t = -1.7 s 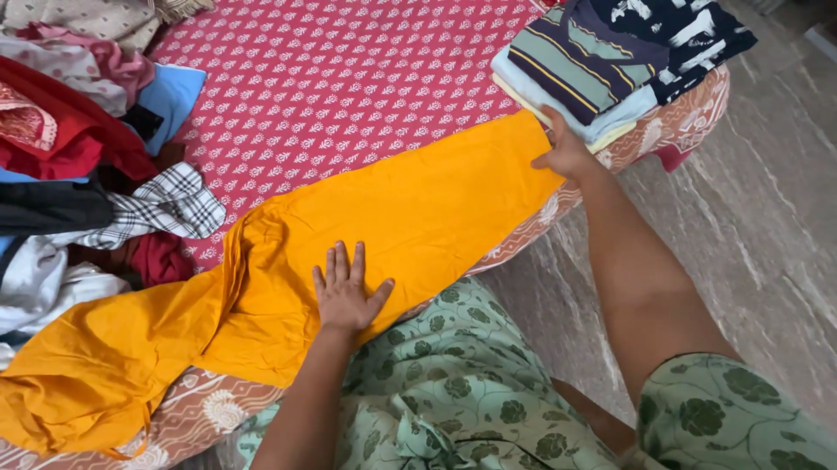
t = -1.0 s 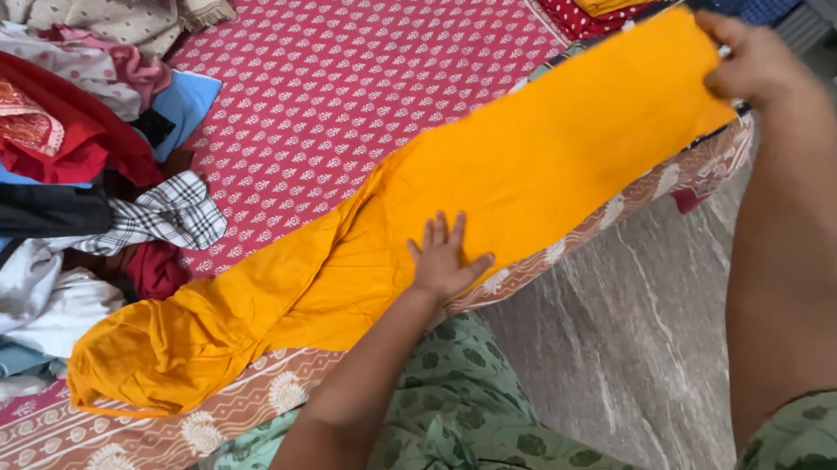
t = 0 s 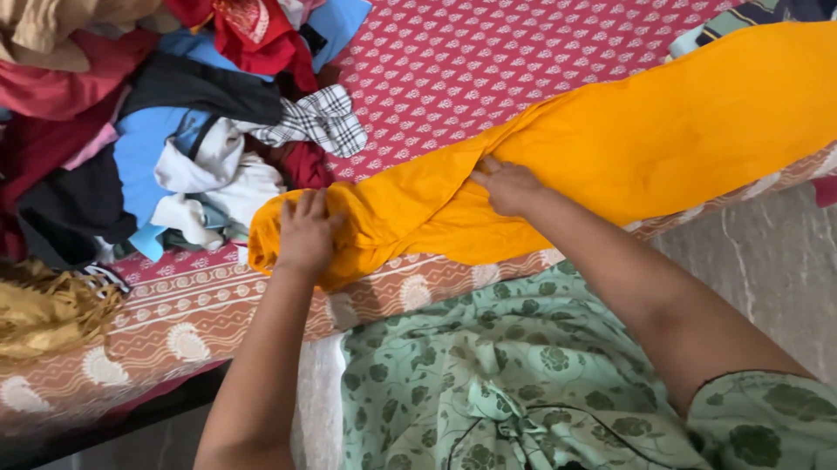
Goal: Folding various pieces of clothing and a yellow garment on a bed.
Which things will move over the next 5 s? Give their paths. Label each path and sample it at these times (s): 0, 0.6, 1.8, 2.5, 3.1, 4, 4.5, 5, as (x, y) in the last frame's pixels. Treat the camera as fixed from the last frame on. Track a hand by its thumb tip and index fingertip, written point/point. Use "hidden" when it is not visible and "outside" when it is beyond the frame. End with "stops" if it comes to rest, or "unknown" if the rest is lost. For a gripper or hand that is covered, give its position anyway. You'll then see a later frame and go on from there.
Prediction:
yellow drawstring pants: (530, 163) (540, 162) (520, 170) (504, 179) (510, 197) (517, 179) (526, 178) (528, 168)
left hand: (332, 238)/(341, 207) (280, 185)/(256, 172) (289, 211)/(236, 196) (220, 219)/(187, 218) (277, 185)/(247, 164) (428, 246)/(427, 234) (444, 258)/(429, 230) (413, 218)/(407, 216)
right hand: (493, 199)/(466, 171) (470, 201)/(450, 172) (483, 228)/(478, 196) (527, 256)/(517, 239) (520, 297)/(497, 272) (491, 229)/(487, 218) (471, 270)/(470, 260) (509, 238)/(502, 220)

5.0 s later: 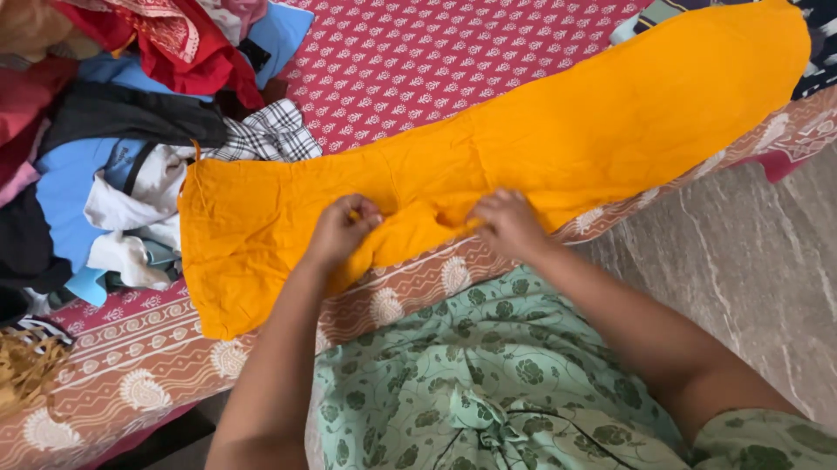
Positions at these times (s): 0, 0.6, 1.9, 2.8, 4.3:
yellow drawstring pants: (490, 157) (485, 150) (473, 153) (479, 150) (489, 137)
left hand: (379, 218)/(373, 216) (321, 302)/(306, 257) (223, 232)/(224, 252) (280, 211)/(249, 213) (542, 171)/(544, 156)
right hand: (478, 229)/(470, 212) (472, 175)/(478, 172) (486, 175)/(489, 161) (598, 145)/(606, 133) (776, 72)/(769, 61)

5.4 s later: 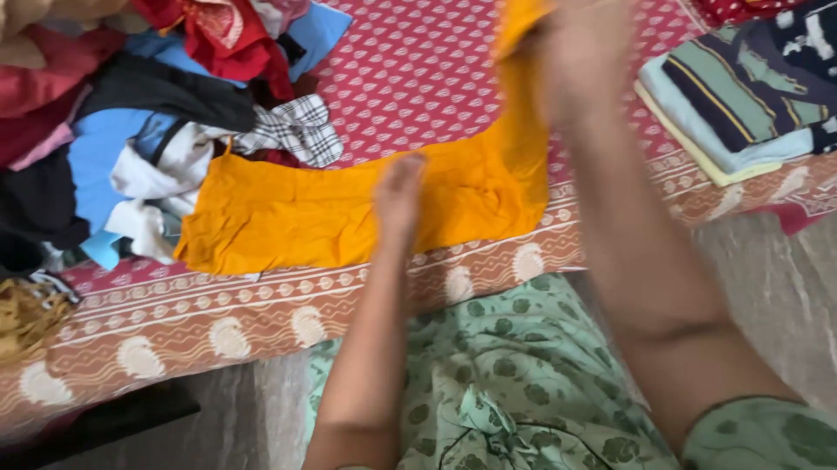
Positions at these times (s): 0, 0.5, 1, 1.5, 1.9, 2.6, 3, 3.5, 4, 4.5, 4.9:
yellow drawstring pants: (451, 189) (385, 192) (381, 192) (484, 200) (490, 203) (485, 200) (481, 204) (485, 202) (483, 211) stops
left hand: (420, 171)/(419, 161) (299, 217)/(290, 212) (312, 221)/(307, 217) (420, 226)/(387, 199) (383, 229)/(375, 182) (442, 215)/(429, 186) (428, 214)/(394, 182) (432, 215)/(393, 181) (441, 225)/(391, 177) (484, 224)/(473, 188) (396, 212)/(362, 183)

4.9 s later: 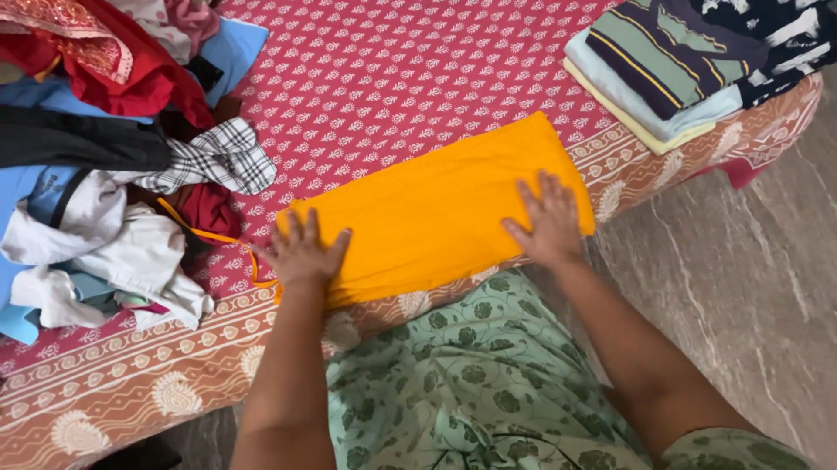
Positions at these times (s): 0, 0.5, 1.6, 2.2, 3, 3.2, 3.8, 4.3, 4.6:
yellow drawstring pants: (432, 215) (418, 215) (378, 223) (428, 212) (383, 227) (382, 228) (370, 229) (380, 235) (378, 227)
left hand: (345, 233)/(306, 209) (483, 211)/(464, 174) (400, 218)/(385, 196) (492, 254)/(474, 213) (363, 191)/(384, 190) (389, 208)/(372, 198) (414, 215)/(390, 176) (449, 244)/(393, 199) (430, 207)/(389, 186)
right hand: (505, 223)/(521, 181) (560, 198)/(562, 193) (443, 270)/(438, 243) (555, 197)/(540, 184) (418, 280)/(408, 222) (408, 273)/(412, 219) (417, 217)/(417, 182) (423, 172)/(434, 140) (450, 195)/(460, 164)

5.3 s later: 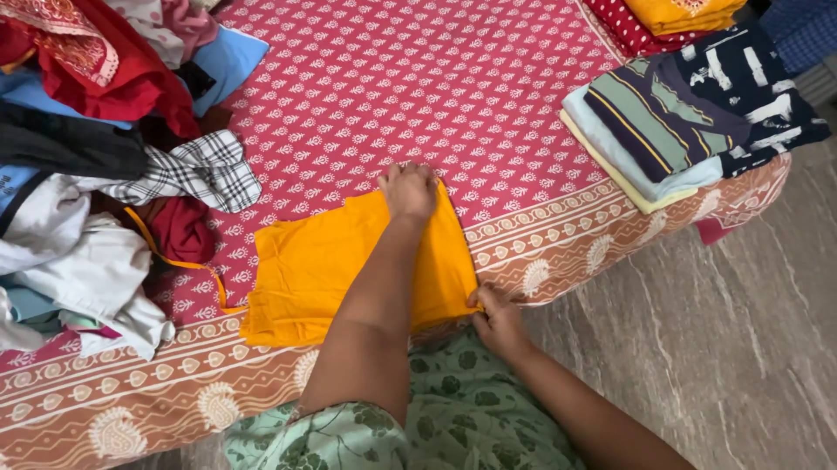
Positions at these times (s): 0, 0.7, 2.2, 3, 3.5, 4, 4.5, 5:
yellow drawstring pants: (364, 261) (375, 257) (397, 258) (400, 263) (392, 262) (388, 260) (392, 253) (320, 271)
left hand: (431, 180)/(428, 175) (432, 241)/(378, 229) (221, 317)/(220, 324) (330, 286)/(337, 291) (345, 275)/(332, 250) (350, 285)/(312, 256) (314, 288)/(277, 278) (251, 264)/(308, 264)
right hand: (473, 313)/(474, 302) (454, 272)/(454, 245) (353, 265)/(359, 256) (362, 274)/(369, 271) (390, 304)/(379, 295) (450, 253)/(477, 217) (462, 266)/(472, 242) (282, 351)/(286, 311)

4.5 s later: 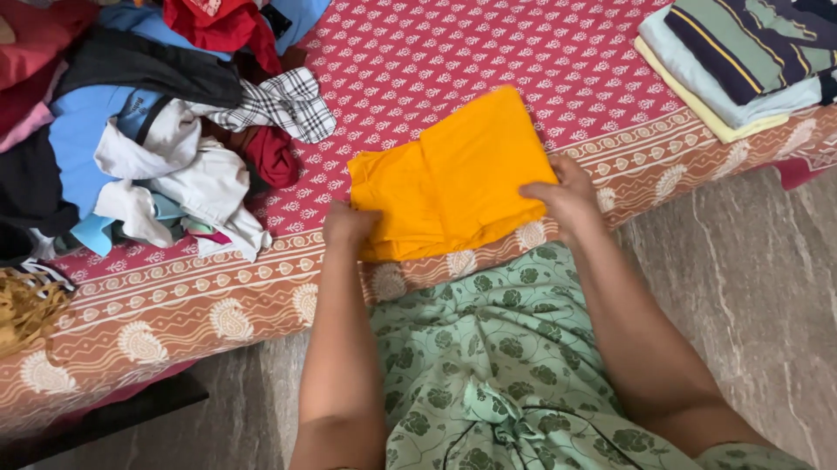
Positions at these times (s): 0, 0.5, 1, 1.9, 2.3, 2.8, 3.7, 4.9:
yellow drawstring pants: (451, 180) (387, 189) (385, 201) (459, 198) (460, 197) (456, 204) (472, 199) hidden
left hand: (376, 214)/(342, 205) (324, 185)/(372, 191) (344, 195)/(366, 188) (498, 251)/(512, 262) (452, 176)/(443, 147) (427, 186)/(386, 163) (434, 185)/(419, 168) (604, 48)/(602, 47)
right hand: (521, 189)/(531, 169) (357, 249)/(361, 214) (357, 229)/(366, 180) (523, 176)/(523, 156) (458, 178)/(467, 147) (475, 175)/(510, 139) (509, 196)/(511, 176) unknown

